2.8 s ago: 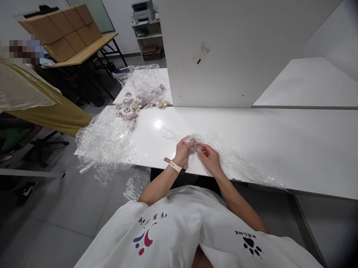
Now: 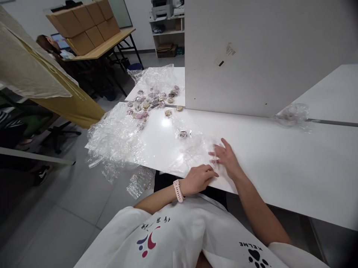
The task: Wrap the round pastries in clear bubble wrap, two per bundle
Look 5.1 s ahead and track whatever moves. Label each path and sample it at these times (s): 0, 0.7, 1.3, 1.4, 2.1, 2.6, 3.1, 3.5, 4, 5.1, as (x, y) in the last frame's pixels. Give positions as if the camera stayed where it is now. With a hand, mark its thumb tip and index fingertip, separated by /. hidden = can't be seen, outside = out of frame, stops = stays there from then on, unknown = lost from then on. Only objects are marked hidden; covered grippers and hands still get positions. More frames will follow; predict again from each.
clear bubble wrap sheet: (193, 149) (214, 163) (221, 152) (221, 152) (221, 152) (221, 152) (221, 152) (219, 159) (214, 152) (214, 156)
dark round pastry: (183, 135) (183, 149) (179, 141) (170, 121) (173, 113) (207, 152) (205, 154) (205, 154) (205, 154) hidden
golden round pastry: (168, 114) (168, 114) (168, 114) (168, 114) (170, 113) (204, 157) (202, 161) (202, 161) (202, 161) hidden
left hand: (213, 176)/(219, 176) (166, 152)/(168, 149) (181, 143)/(179, 142) (175, 123)/(172, 125) (180, 118)/(175, 119) (210, 157)/(208, 148) (189, 187)/(193, 160) (183, 178)/(191, 171) (191, 147)/(193, 146) (200, 163)/(211, 158)
right hand: (216, 148)/(221, 139) (254, 169)/(266, 160) (200, 165)/(198, 155) (200, 165)/(198, 155) (195, 149)/(192, 140) (221, 172)/(217, 166) (222, 192)/(225, 188) (220, 192)/(217, 193) (229, 152)/(229, 155) (209, 151)/(210, 149)

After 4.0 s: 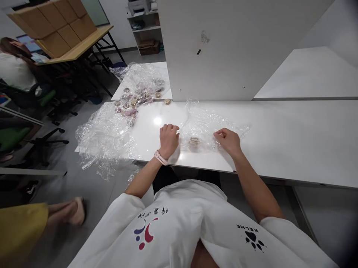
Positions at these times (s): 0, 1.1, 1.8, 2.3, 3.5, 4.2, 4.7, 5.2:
clear bubble wrap sheet: (201, 136) (201, 139) (200, 144) (197, 137) (281, 101) (268, 94) stops
clear bubble wrap sheet: hidden hidden hidden hidden hidden hidden (182, 135) (200, 144)
left hand: (181, 135)/(183, 134) (190, 147)/(199, 141) (195, 144)/(194, 136) unknown
right hand: (216, 136)/(217, 138) (199, 138)/(199, 136) (205, 142)/(206, 137) (205, 138)/(204, 134) (283, 97)/(280, 87) unknown

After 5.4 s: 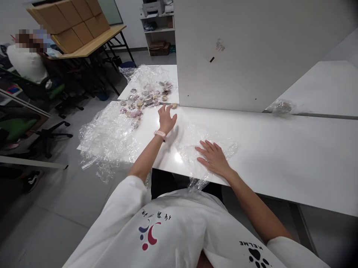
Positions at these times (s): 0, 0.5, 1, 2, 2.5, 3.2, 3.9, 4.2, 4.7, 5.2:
golden round pastry: (174, 106) (163, 111) (175, 124) (208, 163) (208, 163) hidden hidden hidden hidden hidden
clear bubble wrap sheet: (207, 153) (207, 153) (207, 153) (202, 155) (205, 155) (203, 152) (195, 147) (201, 148) (211, 153) (296, 118)
pink round pastry: (136, 113) (136, 113) (153, 124) (201, 153) (201, 153) (191, 153) hidden hidden hidden hidden
left hand: (174, 116)/(173, 108) (162, 114)/(164, 111) unknown
right hand: (199, 158)/(196, 148) (199, 157)/(196, 148) (199, 157)/(196, 148) (209, 185)/(201, 178) (222, 168)/(219, 167) (209, 158)/(208, 155) (205, 149)/(204, 146) (204, 151)/(204, 148) (212, 151)/(209, 150) (280, 113)/(304, 106)

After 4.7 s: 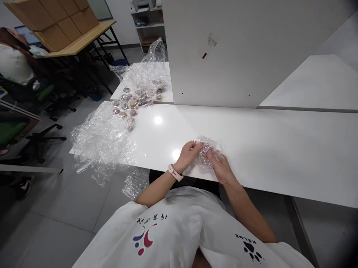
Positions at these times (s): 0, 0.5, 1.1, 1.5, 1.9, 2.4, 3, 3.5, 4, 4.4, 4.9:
clear bubble wrap sheet: (206, 151) (289, 112) (288, 112) (288, 112) (288, 112) (288, 112) (288, 112) (288, 112) (288, 112) hidden hidden
clear bubble wrap sheet: hidden (153, 96) (166, 121) (190, 152) (223, 142) stops
golden round pastry: hidden hidden hidden hidden hidden hidden hidden (137, 122) (137, 122) (137, 122) (185, 135)
brown round pastry: hidden hidden hidden hidden hidden hidden hidden (131, 130) (126, 125) (132, 122) (182, 136)
left hand: (204, 143)/(202, 149) (163, 111)/(163, 103) (183, 142)/(190, 142) (223, 195)/(235, 204) (187, 155)/(185, 145) (146, 106)/(136, 97) (148, 119)/(140, 111) (124, 128)/(119, 121) (126, 117)/(127, 112) (144, 123)/(141, 119) (192, 133)/(187, 123)
right hand: (208, 150)/(205, 149) (274, 108)/(297, 101) (252, 130)/(266, 121) (214, 146)/(212, 137) (248, 146)/(252, 129) (199, 150)/(198, 141) (199, 150)/(198, 141) (199, 150)/(198, 141) (199, 150)/(198, 141) (199, 150)/(198, 141) (201, 149)/(201, 138)

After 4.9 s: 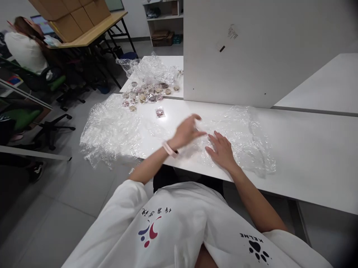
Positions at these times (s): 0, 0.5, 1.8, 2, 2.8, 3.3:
clear bubble wrap sheet: (235, 139) (235, 139) (232, 143) (231, 144) (229, 145) (213, 146)
golden round pastry: (195, 131) (209, 152) (207, 158) hidden hidden hidden
brown round pastry: (191, 132) (202, 147) (201, 153) hidden hidden hidden
left hand: (201, 129)/(197, 119) (194, 168)/(197, 151) (197, 149)/(198, 148) (200, 148)/(200, 147) (206, 155)/(209, 147) (200, 141)/(203, 137)
right hand: (209, 147)/(209, 135) (205, 164)/(206, 146) (206, 165)/(202, 154) (203, 164)/(201, 151) (216, 165)/(214, 153) (220, 148)/(221, 150)

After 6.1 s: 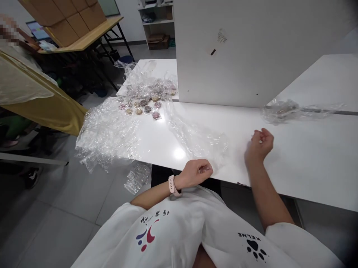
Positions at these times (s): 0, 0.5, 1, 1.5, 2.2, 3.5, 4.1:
clear bubble wrap sheet: (196, 138) (199, 133) (252, 129) (230, 153) (218, 143) (218, 143) (216, 136)
pink round pastry: (156, 115) (156, 115) (156, 115) (156, 115) (154, 114) (206, 153) (206, 153)
dark round pastry: (148, 109) (148, 109) (148, 109) (148, 109) (148, 108) (212, 150) (212, 150)
left hand: (213, 172)/(211, 177) (203, 119)/(197, 123) (182, 176)/(177, 187) (201, 174)/(212, 165) (163, 113)/(150, 105) (190, 180)/(197, 167) (189, 129)/(193, 123)
right hand: (257, 133)/(260, 129) (209, 151)/(215, 136) (302, 152)/(302, 136) (274, 173)/(275, 160) (222, 142)/(223, 133) (225, 181)/(224, 170) (227, 140)/(228, 143)

